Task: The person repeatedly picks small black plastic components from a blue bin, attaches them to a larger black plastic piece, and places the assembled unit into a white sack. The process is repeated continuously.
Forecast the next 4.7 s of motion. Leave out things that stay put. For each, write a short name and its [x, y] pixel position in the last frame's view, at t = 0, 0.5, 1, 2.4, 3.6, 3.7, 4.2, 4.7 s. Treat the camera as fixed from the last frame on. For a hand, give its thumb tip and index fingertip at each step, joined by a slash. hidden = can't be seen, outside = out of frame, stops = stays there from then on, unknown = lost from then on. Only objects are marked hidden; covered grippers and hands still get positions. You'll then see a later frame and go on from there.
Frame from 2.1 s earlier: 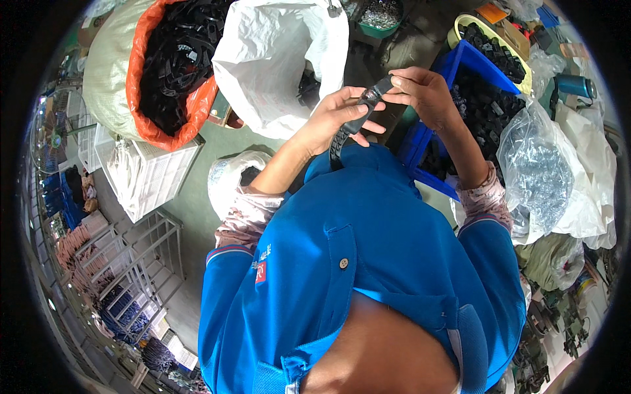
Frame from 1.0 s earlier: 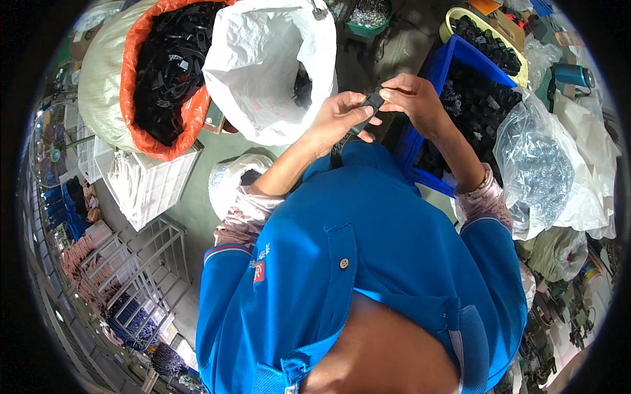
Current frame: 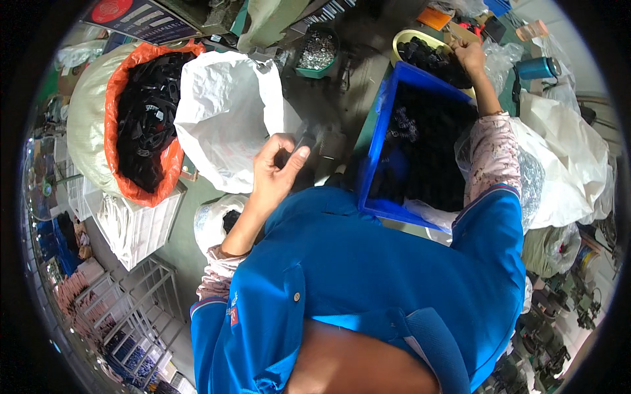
curved black plastic lever: [300, 144] [277, 127] [261, 120] [268, 72] [259, 80] [232, 104] hidden hidden
small black plastic bracket: hidden [405, 47] [290, 100] [291, 66] [277, 68] [247, 99] hidden hidden
left hand: [306, 151]/[290, 158] [288, 136]/[275, 143] [269, 129]/[256, 130] [260, 83]/[261, 73] [251, 95]/[247, 77] [223, 105]/[215, 86] [148, 122]/[144, 120] [134, 146]/[133, 147]
right hand: [444, 42]/[453, 43] [415, 46]/[412, 45] [300, 104]/[297, 91] [291, 76]/[294, 65] [358, 56]/[359, 46] [360, 52]/[361, 44] [328, 62]/[329, 57] [296, 56]/[297, 54]

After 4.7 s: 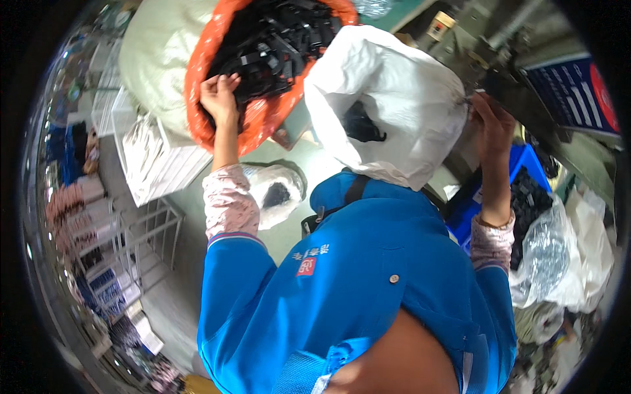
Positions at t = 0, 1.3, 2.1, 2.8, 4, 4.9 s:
curved black plastic lever: [223, 87] [452, 187] [471, 182] [485, 185] [494, 199] [501, 196]
small metal spring: hidden hidden hidden [479, 205] [497, 219] [500, 220]
left hand: [223, 76]/[220, 76] [459, 205]/[459, 194] [477, 201]/[479, 195] [488, 207]/[487, 196] [496, 218]/[498, 209] [501, 215]/[499, 209]
right hand: [477, 99]/[473, 94] [475, 207]/[481, 201] [468, 198]/[473, 195] [483, 206]/[481, 202] [498, 226]/[493, 221] [512, 226]/[514, 223]

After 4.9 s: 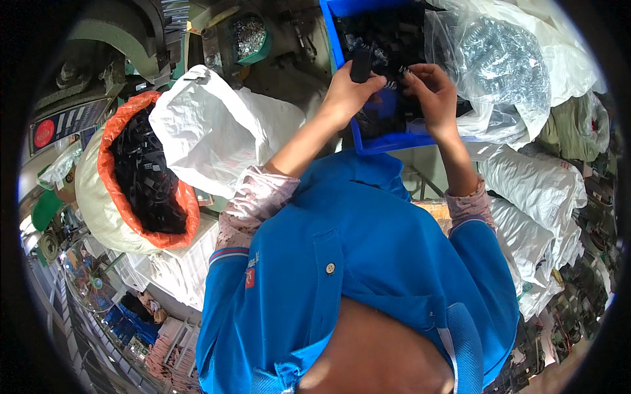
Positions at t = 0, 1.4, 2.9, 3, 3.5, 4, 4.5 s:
curved black plastic lever: [361, 66] [239, 112] [271, 125] [273, 123] [282, 117] [287, 108] [286, 83]
small metal spring: [390, 85] [252, 93] [271, 86] [273, 86] [285, 84] hidden hidden
small black plastic insert: hidden [266, 98] [274, 68] [276, 69] [287, 74] [288, 80] hidden
left hand: [384, 80]/[377, 78] [264, 95]/[247, 87] [263, 114]/[274, 95] [268, 115]/[276, 94] [279, 106]/[284, 87] [288, 95]/[286, 82] [290, 92]/[281, 102]
right hand: [407, 75]/[409, 70] [274, 82]/[263, 71] [279, 54]/[275, 54] [280, 57]/[278, 57] [288, 64]/[288, 61] [294, 74]/[289, 71] [326, 9]/[320, 8]

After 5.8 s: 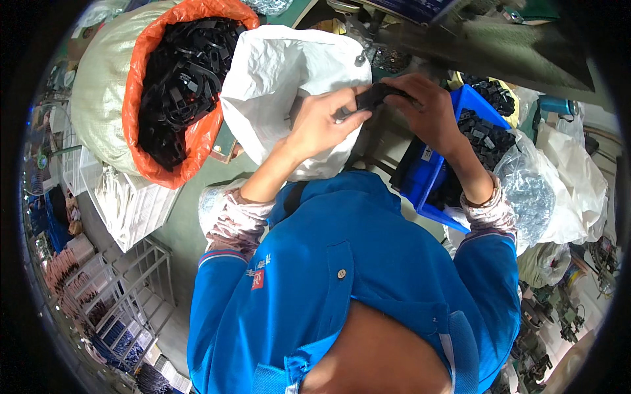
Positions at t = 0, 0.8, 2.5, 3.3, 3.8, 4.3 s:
curved black plastic lever: [359, 102] [354, 65] [346, 63] hidden hidden hidden
curved black plastic lever: hidden hidden hidden [143, 68] [301, 106] [404, 151]
small black plastic bracket: [388, 91] [378, 62] [372, 59] hidden hidden hidden
left hand: [362, 112]/[344, 109] [349, 75]/[359, 53] [332, 80]/[332, 59] [152, 64]/[146, 61] [306, 87]/[313, 80] [415, 168]/[413, 162]
right hand: [393, 98]/[390, 82] [377, 75]/[380, 59] [412, 64]/[411, 57] [376, 54]/[371, 53] [443, 137]/[444, 132] [430, 168]/[430, 159]

